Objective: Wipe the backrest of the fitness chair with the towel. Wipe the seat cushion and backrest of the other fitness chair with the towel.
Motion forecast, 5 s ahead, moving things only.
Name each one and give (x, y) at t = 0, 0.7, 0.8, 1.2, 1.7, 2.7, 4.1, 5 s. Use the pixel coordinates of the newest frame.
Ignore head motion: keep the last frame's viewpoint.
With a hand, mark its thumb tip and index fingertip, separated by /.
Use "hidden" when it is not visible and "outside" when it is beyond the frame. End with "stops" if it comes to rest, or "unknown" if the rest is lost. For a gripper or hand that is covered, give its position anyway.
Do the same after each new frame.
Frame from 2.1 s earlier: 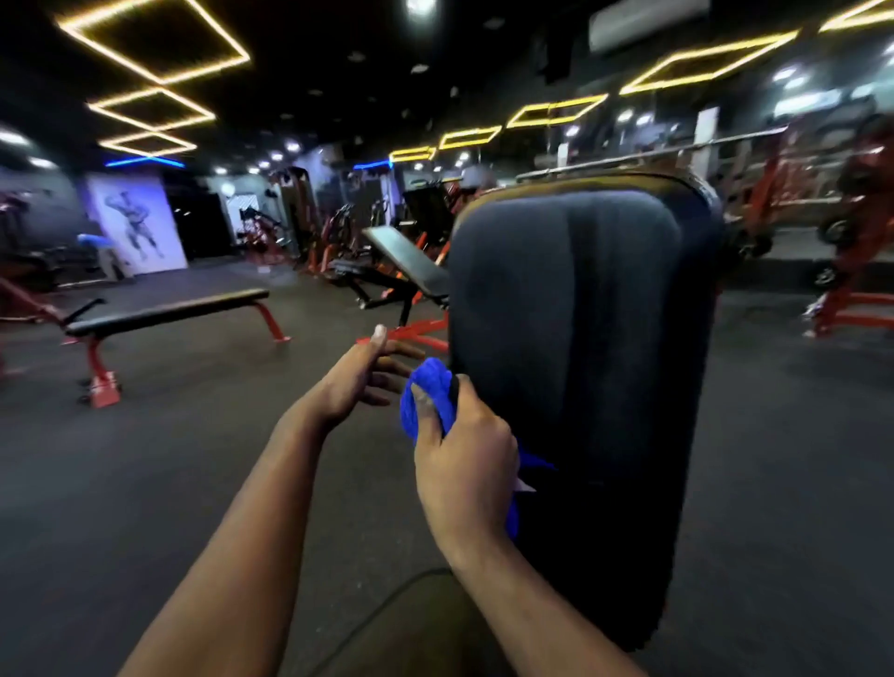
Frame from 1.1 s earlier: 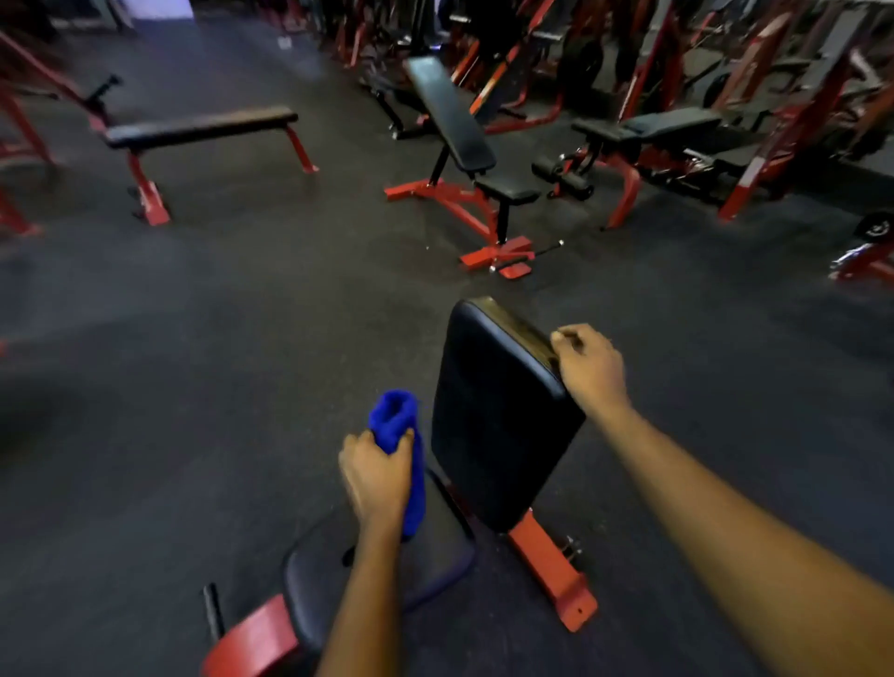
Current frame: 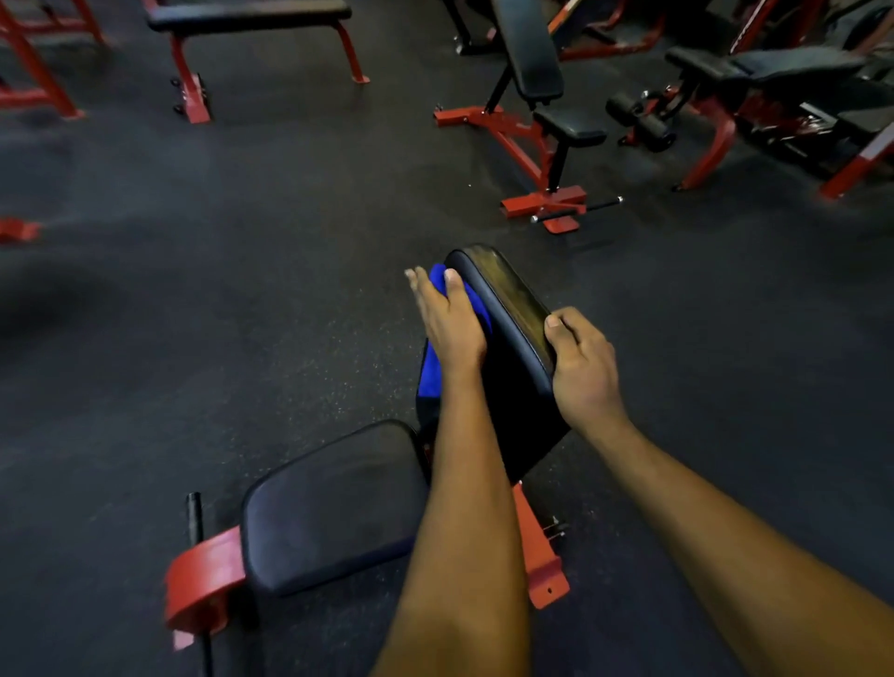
blue towel: (450, 335) (477, 475) (464, 484) (244, 538) outside outside outside outside
left hand: (448, 276)/(414, 272) (448, 425)/(441, 428) (437, 436)/(437, 437) (197, 459)/(222, 409) outside outside outside outside
right hand: (552, 320)/(546, 345) (557, 321)/(546, 344) (556, 322)/(550, 329) (337, 455)/(317, 379) outside outside outside outside

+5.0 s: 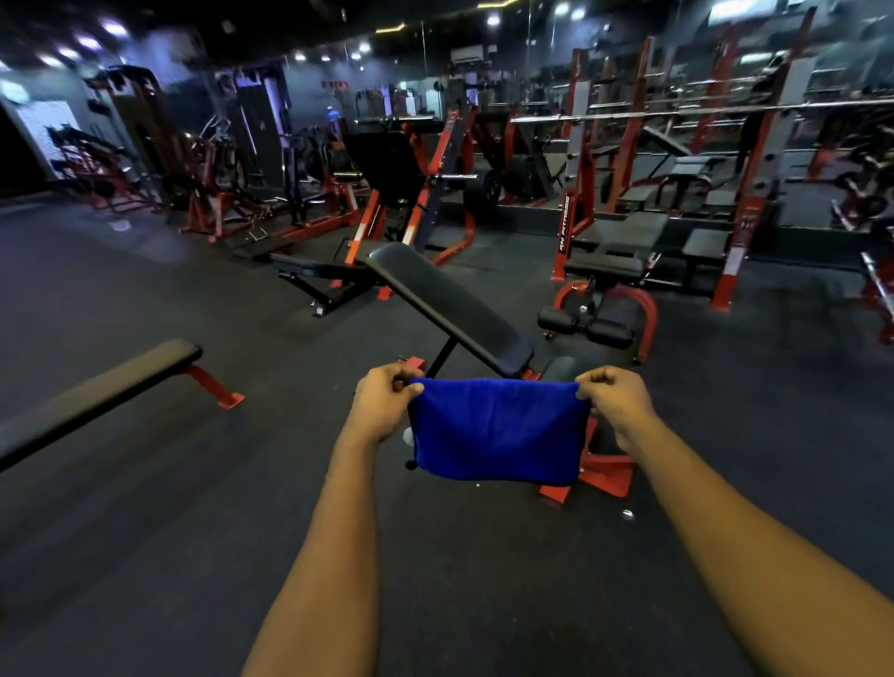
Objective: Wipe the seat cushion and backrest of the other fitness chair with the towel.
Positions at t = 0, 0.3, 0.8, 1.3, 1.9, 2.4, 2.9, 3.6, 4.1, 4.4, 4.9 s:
blue towel: (497, 430) (501, 414) (514, 367) (504, 394) (512, 354) (516, 402) (573, 384) (628, 363) (615, 362) (616, 369) (619, 391)
left hand: (416, 388)/(422, 376) (410, 377)/(413, 365) (405, 320)/(415, 332) (404, 332)/(405, 345) (403, 307)/(413, 312) (453, 335)/(447, 337) (547, 325)/(559, 317) (622, 340)/(606, 335) (601, 357)/(596, 353) (591, 361)/(587, 355) (553, 369)/(547, 372)
right hand: (580, 397)/(573, 386) (594, 377)/(585, 370) (633, 325)/(622, 336) (579, 336)/(578, 353) (612, 330)/(606, 324) (559, 341)/(569, 335) (580, 355)/(581, 339) (643, 346)/(641, 341) (631, 359)/(636, 347) (628, 363)/(631, 355) (604, 380)/(606, 369)

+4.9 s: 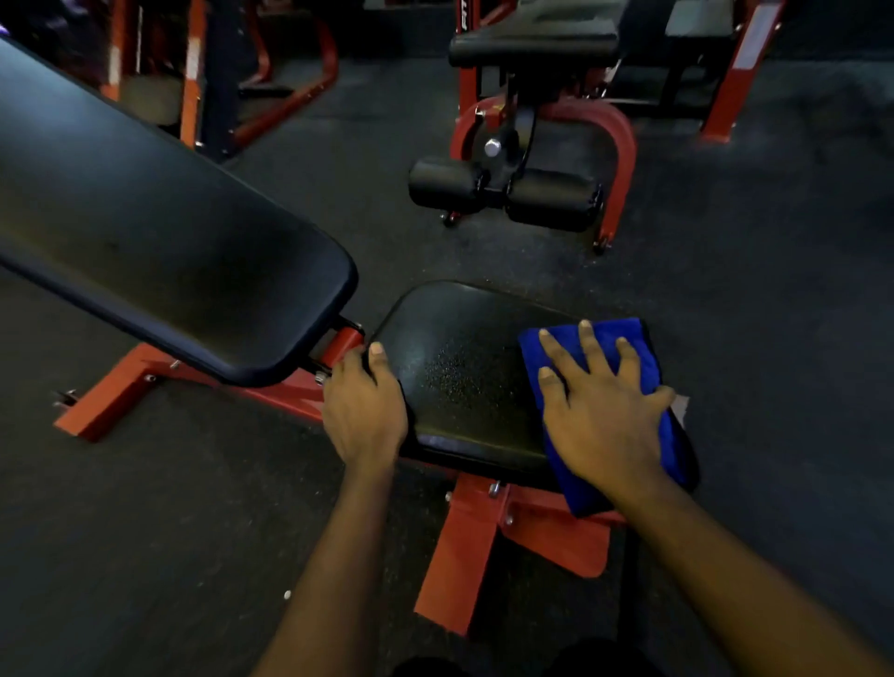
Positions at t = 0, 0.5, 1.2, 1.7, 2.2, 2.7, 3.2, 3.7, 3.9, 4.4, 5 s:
blue towel: (601, 408) (594, 409) (602, 375) (596, 413) (599, 394) (581, 361) (557, 339) (592, 379) (596, 433) (569, 455) (540, 354)
left hand: (373, 348)/(367, 352) (371, 345)/(362, 355) (367, 351)/(362, 363) (370, 350)/(364, 361) (372, 351)/(367, 361) (360, 357)/(366, 366) (352, 365)/(362, 368) stops
right hand: (546, 371)/(550, 326) (540, 383)/(562, 334) (578, 344)/(599, 303) (565, 379)/(575, 334) (575, 365)/(570, 322) (557, 335)/(546, 300) (518, 315)/(505, 286) (550, 360)/(536, 320) (555, 401)/(547, 352) (517, 425)/(513, 373) (500, 331)/(507, 297)

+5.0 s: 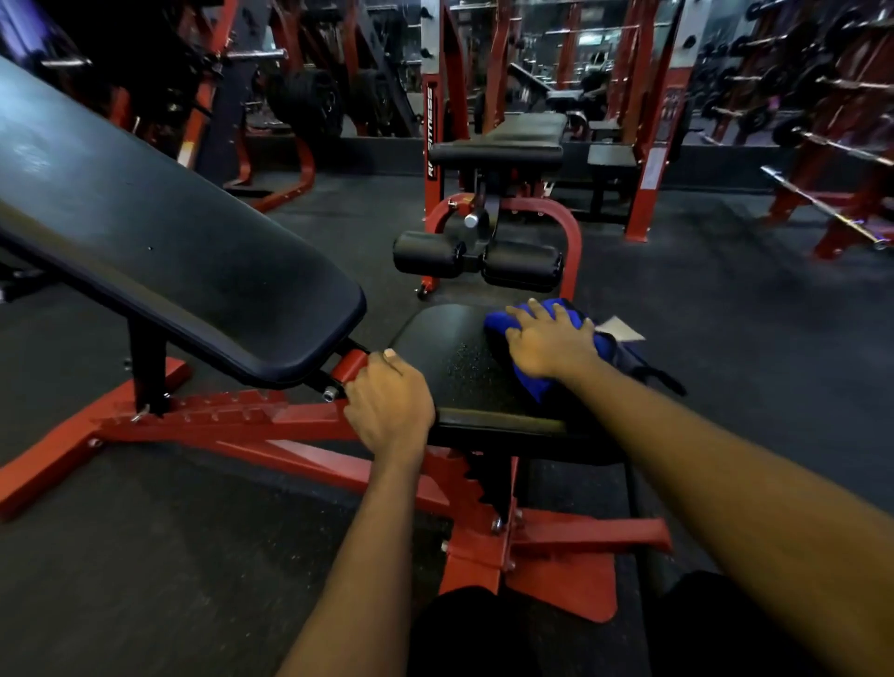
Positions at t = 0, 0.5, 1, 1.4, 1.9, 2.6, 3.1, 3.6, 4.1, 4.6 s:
blue towel: (548, 352) (563, 393) (547, 375) (538, 388) (552, 364) (546, 344) (496, 327) (448, 316) (442, 318) (447, 333)
left hand: (384, 351)/(388, 367) (382, 352)/(389, 366) (374, 357)/(390, 372) (374, 357)/(390, 366) (371, 359)/(380, 359) (375, 360)/(384, 363) (368, 363)/(378, 361) stops
right hand: (513, 329)/(513, 306) (512, 379)/(511, 335) (499, 348)/(496, 320) (496, 360)/(491, 327) (520, 344)/(512, 316) (520, 321)/(517, 299) (471, 310)/(465, 295) (430, 305)/(421, 295) (424, 317)/(407, 307) (419, 331)/(398, 319)

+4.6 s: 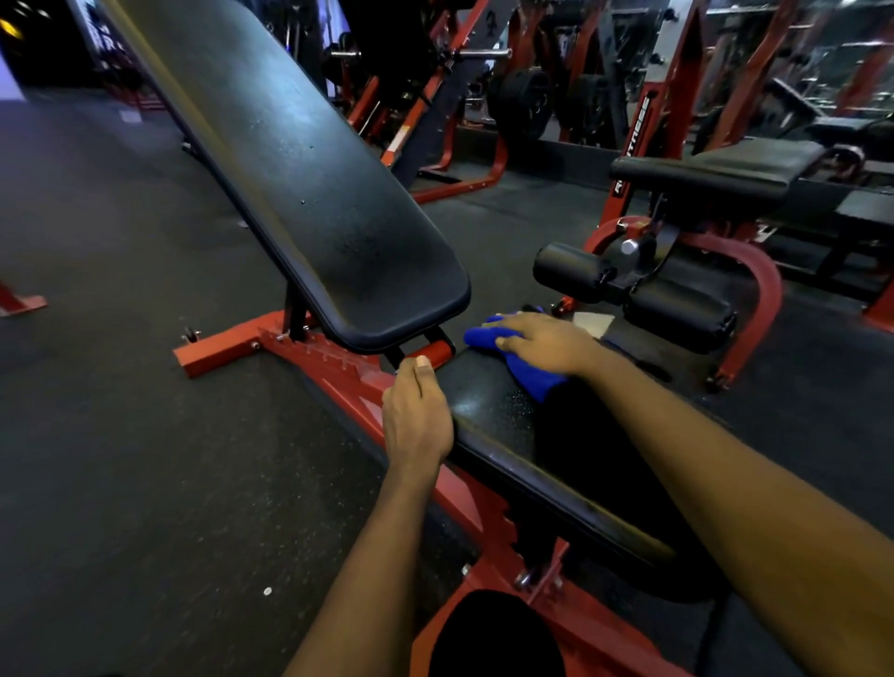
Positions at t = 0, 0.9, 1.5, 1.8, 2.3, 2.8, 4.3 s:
blue towel: (531, 356) (507, 385) (484, 397) (496, 373) (563, 404) (469, 373) (432, 415)
left hand: (418, 355)/(438, 373) (388, 363)/(412, 365) (531, 367)/(467, 359) (543, 378)/(517, 343) (633, 424)/(630, 382) (484, 360)/(487, 341) (475, 425)/(480, 393)
right hand: (500, 343)/(486, 324) (470, 357)/(468, 337) (731, 417)/(748, 432) (774, 462)/(773, 482) (772, 472)/(757, 486) (777, 474)/(761, 502) (785, 477)/(770, 504)

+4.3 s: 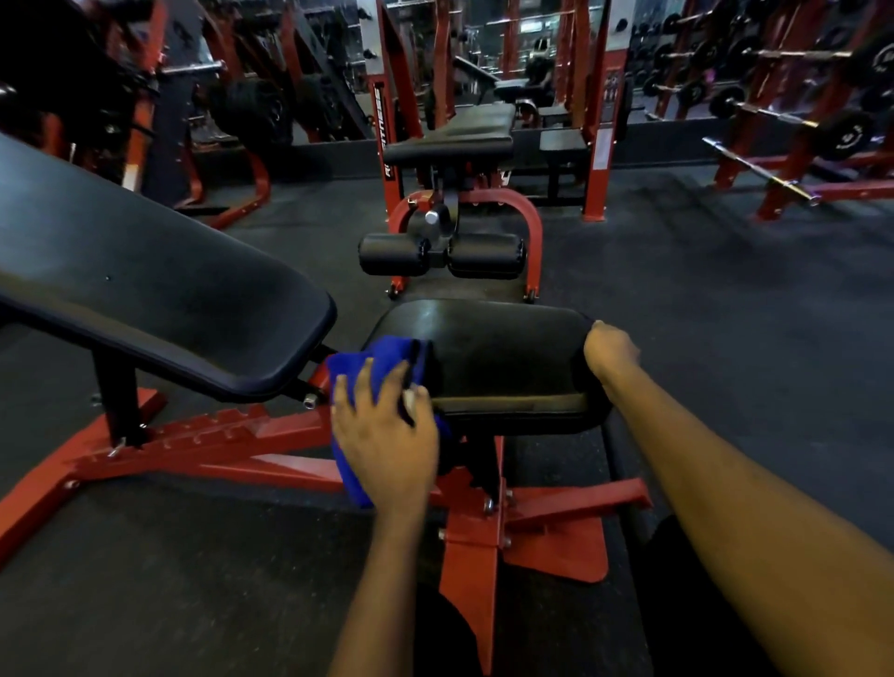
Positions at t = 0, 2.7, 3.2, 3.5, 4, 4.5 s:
blue towel: (377, 408) (356, 398) (383, 340) (403, 310) (402, 307) (426, 301)
left hand: (418, 393)/(405, 370) (392, 383)/(342, 387) (396, 325)/(392, 315) (400, 318)/(402, 307) (398, 309)/(390, 303) (430, 292)/(423, 291)
right hand: (606, 321)/(606, 344) (605, 321)/(609, 342) (606, 317)/(605, 327) (604, 318)/(601, 326) (601, 318)/(595, 326) (603, 317)/(593, 327)

